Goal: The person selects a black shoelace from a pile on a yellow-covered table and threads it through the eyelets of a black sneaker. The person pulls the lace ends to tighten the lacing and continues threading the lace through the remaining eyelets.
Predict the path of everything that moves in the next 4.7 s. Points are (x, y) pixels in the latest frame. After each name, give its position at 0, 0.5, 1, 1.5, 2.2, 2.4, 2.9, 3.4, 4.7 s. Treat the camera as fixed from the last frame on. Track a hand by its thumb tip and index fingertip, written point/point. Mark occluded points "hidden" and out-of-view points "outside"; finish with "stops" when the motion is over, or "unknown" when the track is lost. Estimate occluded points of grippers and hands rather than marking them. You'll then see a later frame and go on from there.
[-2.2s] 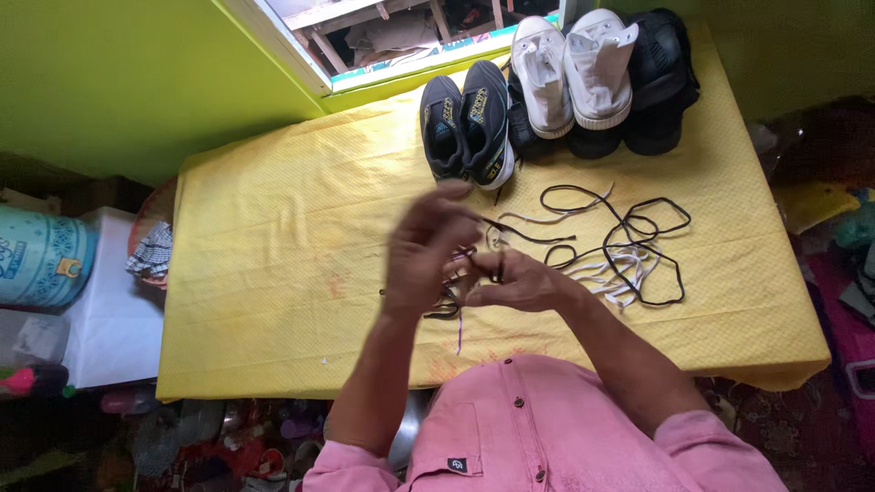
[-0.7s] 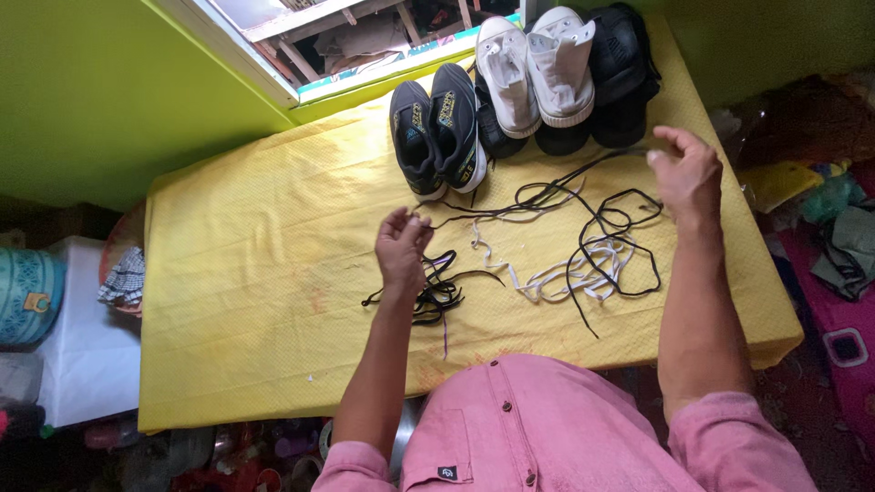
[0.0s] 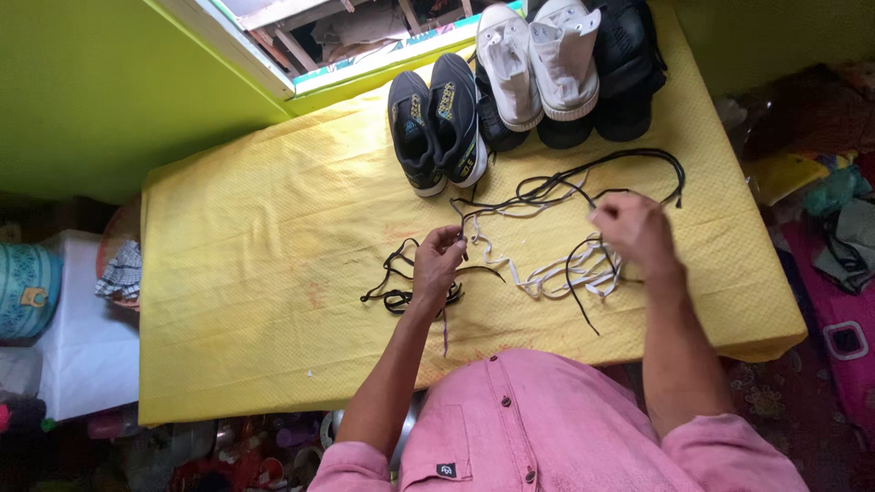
flat black shoelace: (405, 292) (405, 292) (405, 292) (405, 292) (405, 292) (405, 292) (361, 293) (375, 277) (369, 275)
flat black shoelace: (391, 271) (391, 271) (391, 271) (391, 271) (391, 271) (381, 274) (369, 277) (388, 275) (388, 290)
round black shoelace: (574, 178) (574, 178) (574, 178) (574, 178) (574, 178) (574, 178) (593, 177) (612, 173) (637, 175)
round black shoelace: (591, 253) (571, 227) (557, 234) (635, 200) (508, 241) (536, 225) (553, 201) (576, 208) (606, 227)
white shoelaces: (571, 273) (571, 273) (571, 273) (571, 273) (571, 273) (580, 272) (552, 276) (575, 268) (594, 266)
left hand: (463, 241)/(461, 229) (496, 241)/(495, 218) (546, 259)/(549, 218) (443, 212)/(448, 197) (444, 258)/(427, 229) (408, 267)/(398, 245) (441, 308)/(430, 281) (458, 300)/(459, 290) (424, 232)/(411, 210)
right hand: (592, 216)/(599, 221) (609, 218)/(609, 207) (618, 217)/(621, 208) (817, 182)/(814, 192) (560, 208)/(562, 191) (491, 271)/(479, 237) (552, 242)/(554, 220) (577, 239)/(578, 217) (489, 220)/(495, 205)

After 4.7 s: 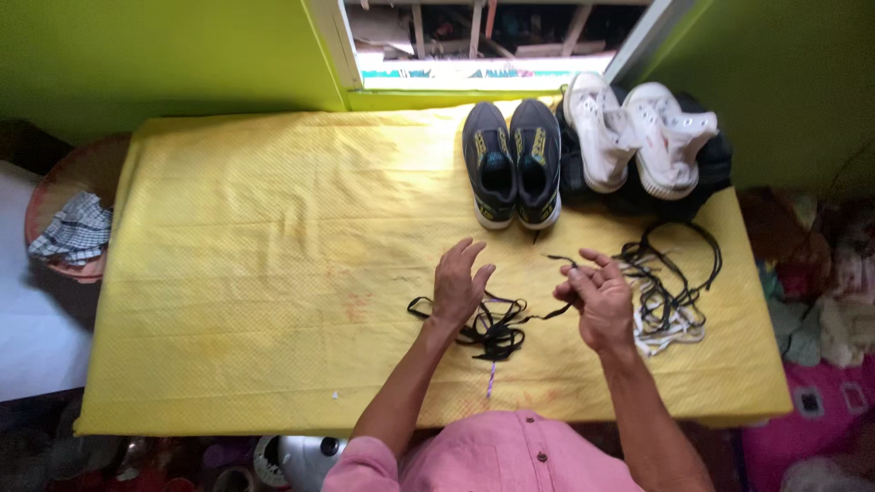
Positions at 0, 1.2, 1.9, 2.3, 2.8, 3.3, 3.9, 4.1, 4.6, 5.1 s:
black sneaker with yellow markings: (489, 164) (486, 252) (486, 296) (488, 286) (503, 309) stops
flat black shoelace: (509, 325) (538, 349) (537, 351) (551, 346) (560, 363) (570, 361) stops
left hand: (492, 268)/(482, 243) (468, 295)/(464, 287) (494, 321)/(487, 306) (503, 292)/(491, 265) (514, 319)/(503, 285) (515, 316)/(503, 284) (515, 317)/(501, 285) (516, 316)/(501, 284) (515, 315)/(502, 283) (499, 302)/(493, 278)
right hand: (574, 272)/(581, 258) (571, 280)/(563, 274) (535, 289)/(529, 284) (519, 286)/(515, 281) (535, 296)/(530, 298) (539, 301)/(537, 305) (535, 302)/(532, 306) stops

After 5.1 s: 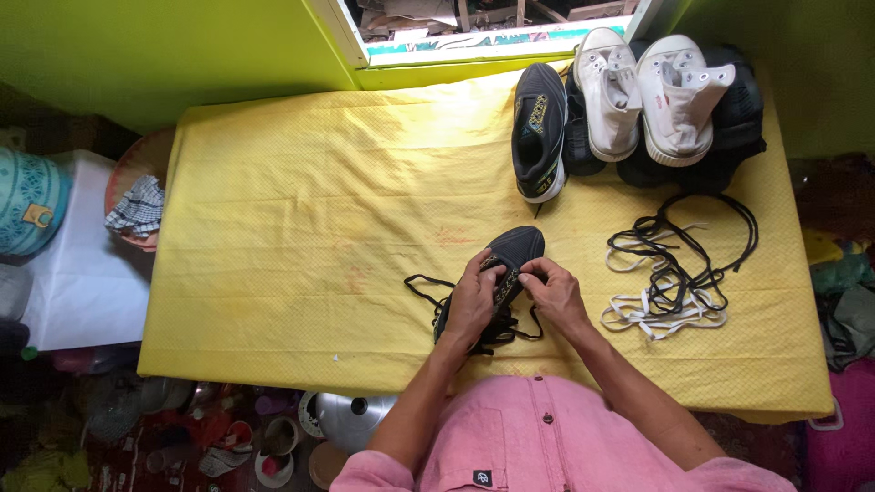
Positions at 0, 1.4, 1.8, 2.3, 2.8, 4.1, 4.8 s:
flat black shoelace: (528, 331) (528, 321) (506, 342) (511, 285) (522, 263) (533, 274) (533, 268)
left hand: (491, 274)/(488, 250) (472, 273)/(475, 245) (477, 297)/(482, 276) (468, 297)/(455, 262) (465, 276)/(464, 262) (496, 279)/(473, 256) (504, 267)/(485, 236)
right hand: (522, 276)/(522, 275) (531, 280)/(532, 267) (490, 296)/(482, 284) (520, 259)/(511, 255) (544, 240)/(539, 232) (532, 237)/(525, 233) (537, 235)/(535, 226)

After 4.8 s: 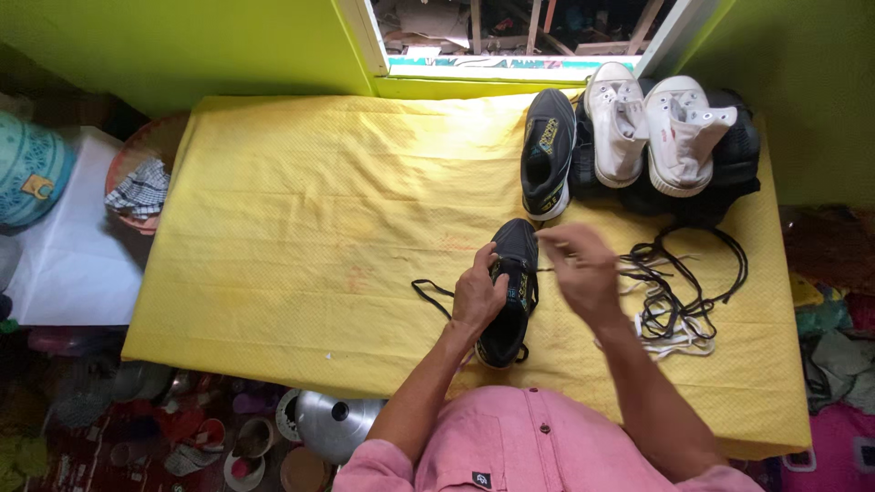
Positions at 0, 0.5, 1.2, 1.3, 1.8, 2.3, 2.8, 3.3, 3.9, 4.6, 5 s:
black sneaker with yellow markings: (509, 291) (494, 290) (496, 292) (497, 292) (499, 299) (497, 302) (498, 301) (495, 301) (496, 302) (482, 295) (482, 295)
flat black shoelace: (539, 273) (501, 262) (496, 267) (497, 266) (495, 275) (492, 276) (493, 277) (492, 277) (492, 280) (495, 270) (455, 261)
left hand: (506, 275)/(490, 242) (493, 270)/(478, 243) (484, 268)/(472, 248) (484, 272)/(473, 255) (491, 286)/(478, 277) (487, 288)/(472, 263) (481, 287)/(468, 270) (487, 289)/(471, 273) (494, 293)/(477, 269) (471, 263)/(466, 242) (387, 241)/(378, 232)
right hand: (545, 242)/(544, 233) (503, 251)/(503, 246) (501, 274)/(506, 272) (500, 275)/(506, 273) (501, 279)/(506, 278) (498, 281)/(502, 276) (501, 286)/(506, 284) (498, 282)/(504, 280) (500, 284)/(501, 279) (519, 263)/(520, 260) (542, 275)/(537, 266)

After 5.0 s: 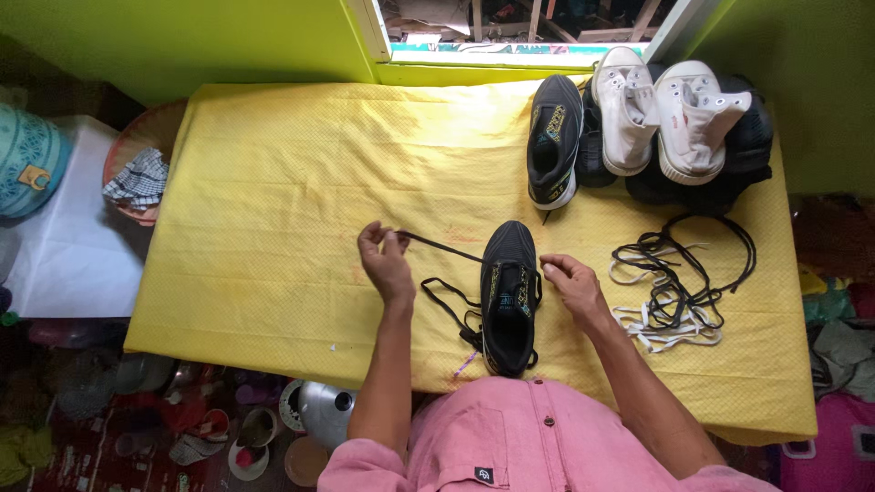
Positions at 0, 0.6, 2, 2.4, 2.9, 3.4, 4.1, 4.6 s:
black sneaker with yellow markings: (509, 297) (509, 297) (509, 297) (509, 297) (509, 297) (418, 256) (425, 262) (428, 269)
flat black shoelace: (458, 253) (469, 266) (510, 239) (502, 236) (489, 233) (452, 220) (463, 230) (481, 227)
left hand: (390, 233)/(380, 223) (379, 248)/(361, 237) (400, 199)/(389, 181) (471, 262)/(461, 245) (453, 242)/(460, 245) (403, 221)/(404, 231) (407, 220)/(416, 223) (412, 222)/(415, 214)
right hand: (547, 268)/(541, 259) (553, 266)/(550, 268) (550, 229)/(541, 218) (532, 231)/(526, 212) (510, 239)/(505, 211) (484, 231)/(474, 204) (521, 243)/(508, 200) (592, 253)/(573, 230)

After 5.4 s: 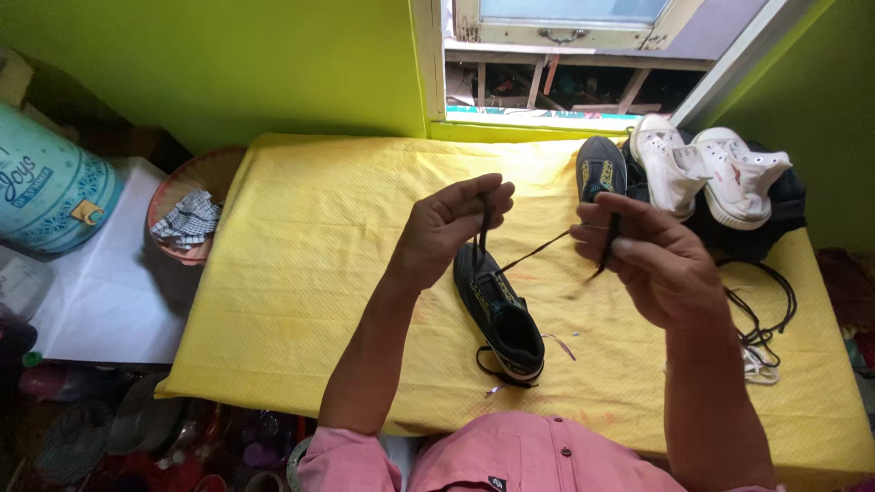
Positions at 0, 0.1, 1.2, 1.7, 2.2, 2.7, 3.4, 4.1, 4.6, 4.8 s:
black sneaker with yellow markings: (498, 313) (498, 313) (498, 313) (498, 313) (498, 313) (493, 293) (507, 311) stops
flat black shoelace: (533, 251) (527, 252) (530, 206) (533, 203) (513, 253) (454, 248) (461, 257) stops
left hand: (485, 212)/(497, 180) (491, 196)/(502, 173) (517, 94)/(524, 77) (524, 104)/(528, 86) (465, 261)/(434, 241) (486, 296)/(475, 273) (504, 302)/(497, 280) (491, 295)/(483, 278) stops
right hand: (622, 243)/(604, 199) (604, 244)/(590, 197) (565, 96)/(557, 75) (549, 89)/(535, 88) (559, 213)/(546, 204) (524, 286)/(516, 281) (531, 302)/(526, 298) (518, 295)/(521, 292) stops

